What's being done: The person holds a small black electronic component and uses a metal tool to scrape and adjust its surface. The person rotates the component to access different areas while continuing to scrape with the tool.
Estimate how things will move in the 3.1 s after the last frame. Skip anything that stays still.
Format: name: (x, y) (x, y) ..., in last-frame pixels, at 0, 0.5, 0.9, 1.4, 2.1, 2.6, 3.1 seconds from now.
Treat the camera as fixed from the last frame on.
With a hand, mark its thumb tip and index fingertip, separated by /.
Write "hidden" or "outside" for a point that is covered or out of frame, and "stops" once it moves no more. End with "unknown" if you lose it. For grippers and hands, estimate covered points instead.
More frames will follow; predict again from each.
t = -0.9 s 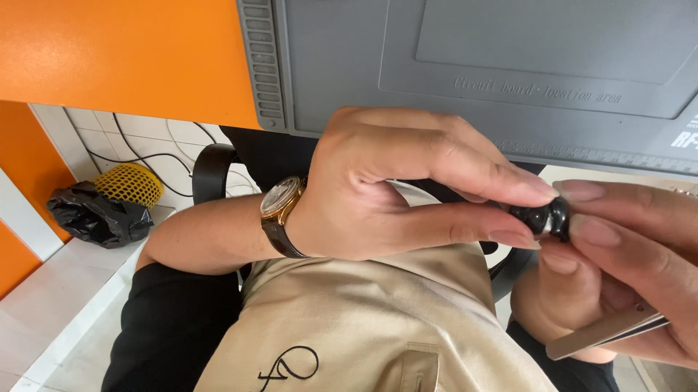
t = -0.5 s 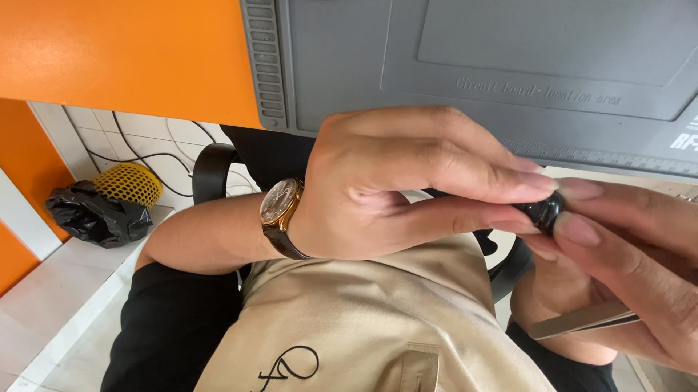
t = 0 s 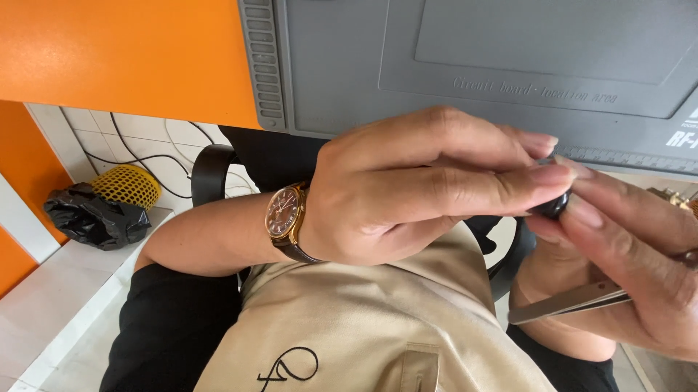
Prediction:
small black earbud component: (552, 200) (554, 209) (545, 201) (551, 216) (549, 212) (554, 214) (584, 210)
metal tweezers: (583, 301) (607, 314) (585, 304) (607, 289) (596, 282) (610, 288) (637, 292)
left hand: (513, 192)/(544, 181) (526, 213)/(543, 186) (524, 210)/(532, 180) (525, 237)/(539, 194) (526, 224)/(546, 190) (535, 224)/(551, 193) (561, 224)/(534, 175)
right hand: (545, 216)/(572, 208) (573, 246)/(570, 199) (547, 240)/(573, 201) (584, 224)/(545, 196) (574, 205)/(529, 195) (578, 208)/(529, 207) (617, 231)/(605, 202)

